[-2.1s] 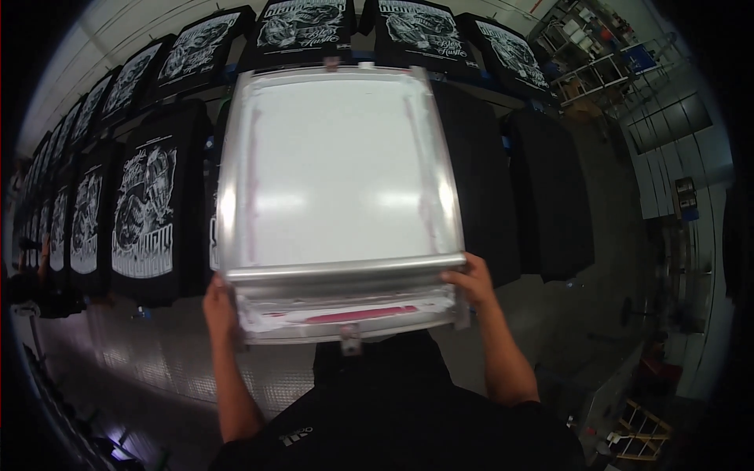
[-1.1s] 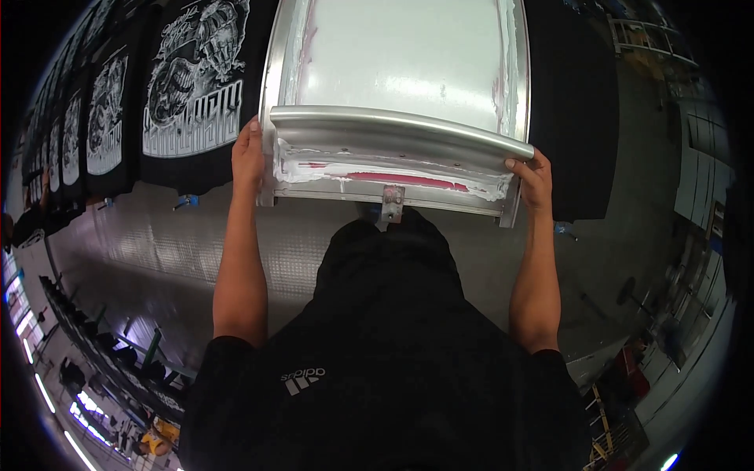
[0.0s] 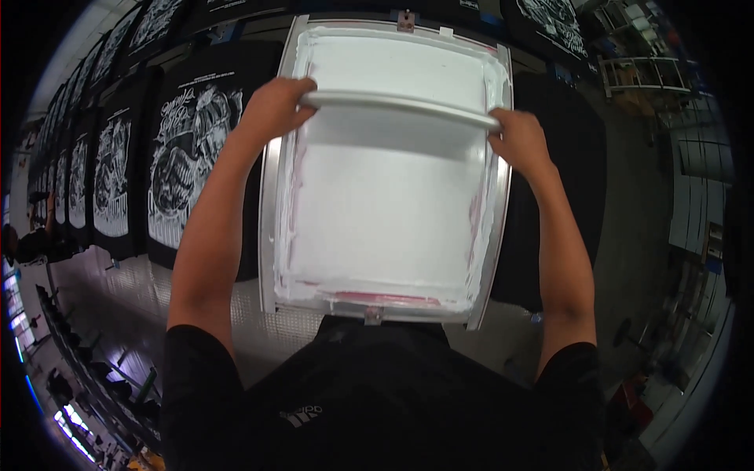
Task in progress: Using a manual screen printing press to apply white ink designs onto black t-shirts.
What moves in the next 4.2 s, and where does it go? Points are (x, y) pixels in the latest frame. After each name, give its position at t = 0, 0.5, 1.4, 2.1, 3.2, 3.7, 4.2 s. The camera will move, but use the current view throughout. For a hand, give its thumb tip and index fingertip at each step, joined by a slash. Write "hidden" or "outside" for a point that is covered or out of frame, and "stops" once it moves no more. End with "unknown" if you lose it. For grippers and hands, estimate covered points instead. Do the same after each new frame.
long aluminum squeegee: (398, 108) (390, 202) (390, 187) (385, 270) (407, 41) (390, 30) (388, 130)
left hand: (307, 109)/(311, 90) (297, 204)/(299, 185) (299, 187)/(306, 168) (291, 259)/(291, 244) (335, 43)/(326, 30) (367, 337)/(363, 336) (376, 329)/(374, 333)
right hand: (496, 137)/(493, 127) (487, 217)/(480, 202) (479, 207)/(474, 190) (485, 274)/(478, 257) (494, 65)/(482, 52) (477, 49)/(464, 36) (445, 144)/(428, 126)

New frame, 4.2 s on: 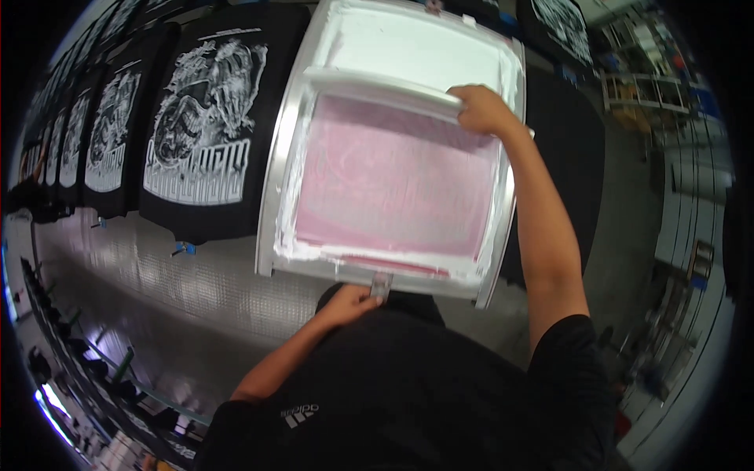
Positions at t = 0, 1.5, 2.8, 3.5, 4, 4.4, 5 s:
long aluminum squeegee: (412, 99) (423, 91) (430, 49) (392, 265) (417, 106) (431, 19) (408, 7)
left hand: (380, 300)/(376, 306) (340, 86)/(345, 70) (355, 40)/(352, 23) (301, 265)/(307, 251) (333, 98)/(339, 82) (365, 15)/(356, 2) (378, 309)/(374, 316)
right hand: (466, 118)/(451, 101) (498, 121)/(493, 112) (506, 81)/(498, 67) (481, 288)/(472, 269) (504, 146)/(495, 125) (511, 52)/(501, 40) (478, 34)/(468, 20)

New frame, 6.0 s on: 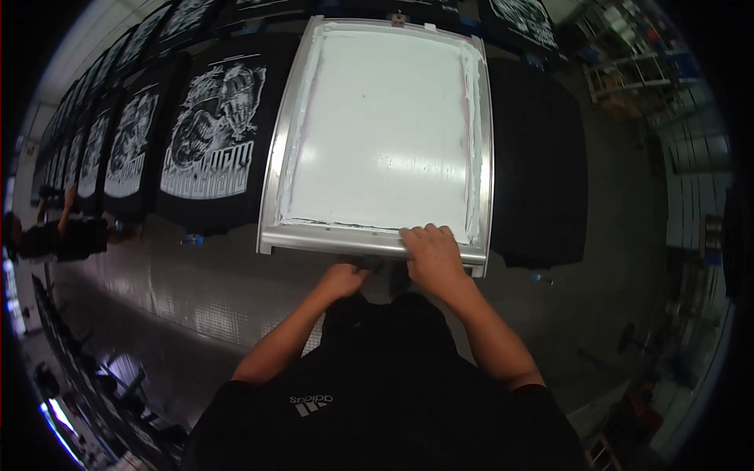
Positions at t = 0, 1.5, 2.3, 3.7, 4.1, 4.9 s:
aluminum screen printing frame with pink mesh: (384, 132) (506, 160) (507, 166) stops
long aluminum squeegee: (372, 241) (528, 222) (519, 243) (542, 255) (534, 242) (546, 163)
left hand: (369, 271)/(359, 278) (445, 210)/(435, 207) (487, 235)/(483, 215) (496, 258)/(501, 244) (484, 247)/(495, 228) (497, 154)/(493, 140)
right hand: (418, 255)/(411, 244) (582, 235)/(582, 226) (578, 255)/(576, 243) (578, 264)/(576, 253) (572, 256)/(570, 239) (589, 183)/(581, 172)

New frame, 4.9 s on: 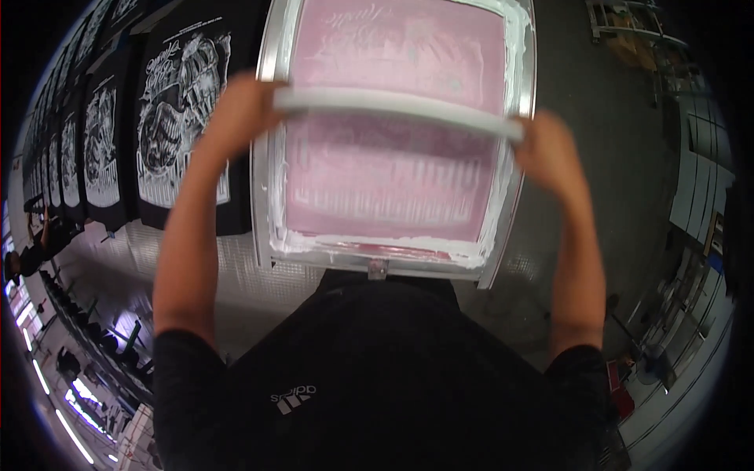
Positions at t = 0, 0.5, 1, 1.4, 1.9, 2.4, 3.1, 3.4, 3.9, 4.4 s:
long aluminum squeegee: (398, 111) (385, 270) (407, 19) outside outside (390, 200) (416, 21) outside (387, 172) (380, 263)
left hand: (290, 118)/(284, 97) (297, 275)/(301, 259) (319, 20)/(316, 2) outside (380, 293)/(377, 299) (382, 280)/(381, 288) (372, 269)/(351, 271) (335, 3)/outside (292, 182)/(295, 160) (294, 274)/(298, 258)
right hand: (520, 145)/(506, 122) (472, 287)/(466, 264) (508, 55)/(498, 38) outside outside (442, 211)/(424, 189) (462, 41)/(445, 22) (462, 2)/outside (493, 194)/(484, 176) (471, 287)/(466, 264)

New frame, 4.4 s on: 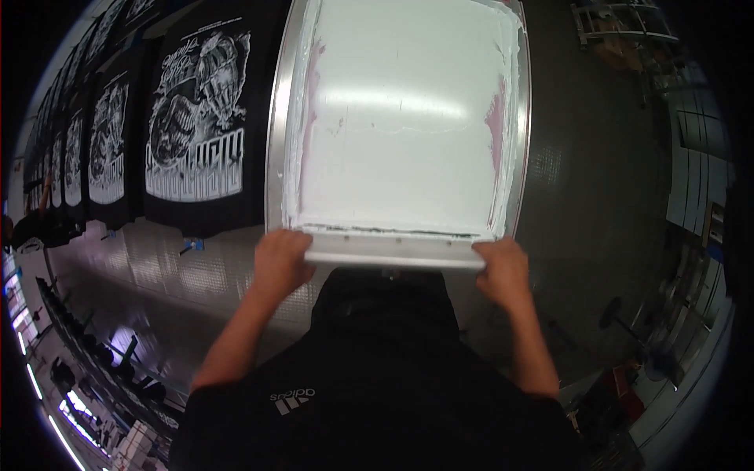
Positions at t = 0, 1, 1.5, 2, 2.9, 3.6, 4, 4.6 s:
aluminum screen printing frame with pink mesh: (399, 120) (399, 120) (399, 120) (399, 120) (396, 114) (403, 118) (406, 120) (432, 119)
long aluminum squeegee: (395, 251) (410, 112) (394, 260) (417, 17) outside (397, 255) (387, 221) (425, 202)
left hand: (306, 264)/(311, 246) (308, 115)/(304, 92) (307, 260)/(312, 241) (341, 15)/(338, 3) (395, 288)/(389, 296) (396, 269)/(390, 272) (370, 271)/(354, 273) (273, 196)/(279, 191)
right hand: (486, 274)/(480, 251) (520, 144)/(506, 122) (483, 274)/(477, 250) (506, 46)/(496, 32) outside (451, 268)/(435, 252) (492, 244)/(495, 224) (516, 227)/(519, 209)

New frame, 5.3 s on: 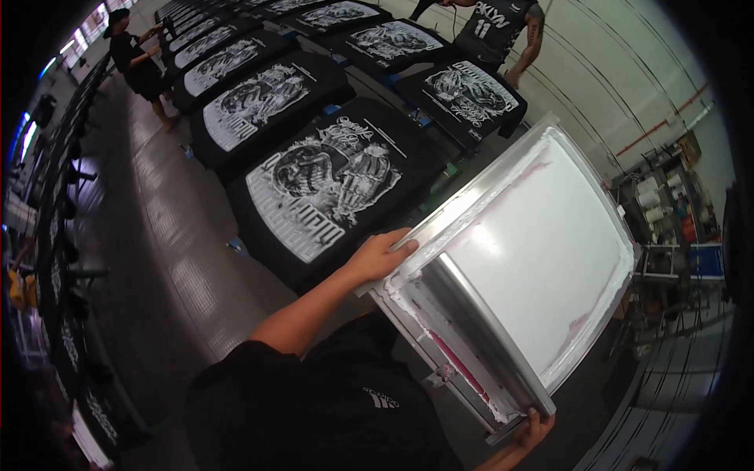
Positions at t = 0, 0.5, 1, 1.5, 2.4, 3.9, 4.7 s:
aluminum screen printing frame with pink mesh: (509, 277) (575, 220) (557, 139) (522, 81) (521, 145) (510, 173) (509, 170)
long aluminum squeegee: (489, 336) (554, 275) (553, 203) (539, 128) (518, 153) (512, 173) (525, 169)
left hand: (416, 243)/(410, 229) (503, 201)/(493, 193) (491, 208)/(478, 204) (501, 170)/(488, 173) (540, 208)/(530, 218) (546, 232)/(538, 237) (556, 213)/(551, 225)
right hand: (529, 412)/(544, 398) (602, 324)/(607, 315) (595, 201)/(593, 193) (563, 113)/(557, 107) (526, 113)/(519, 110) (503, 124)/(496, 124) (516, 124)/(512, 124)

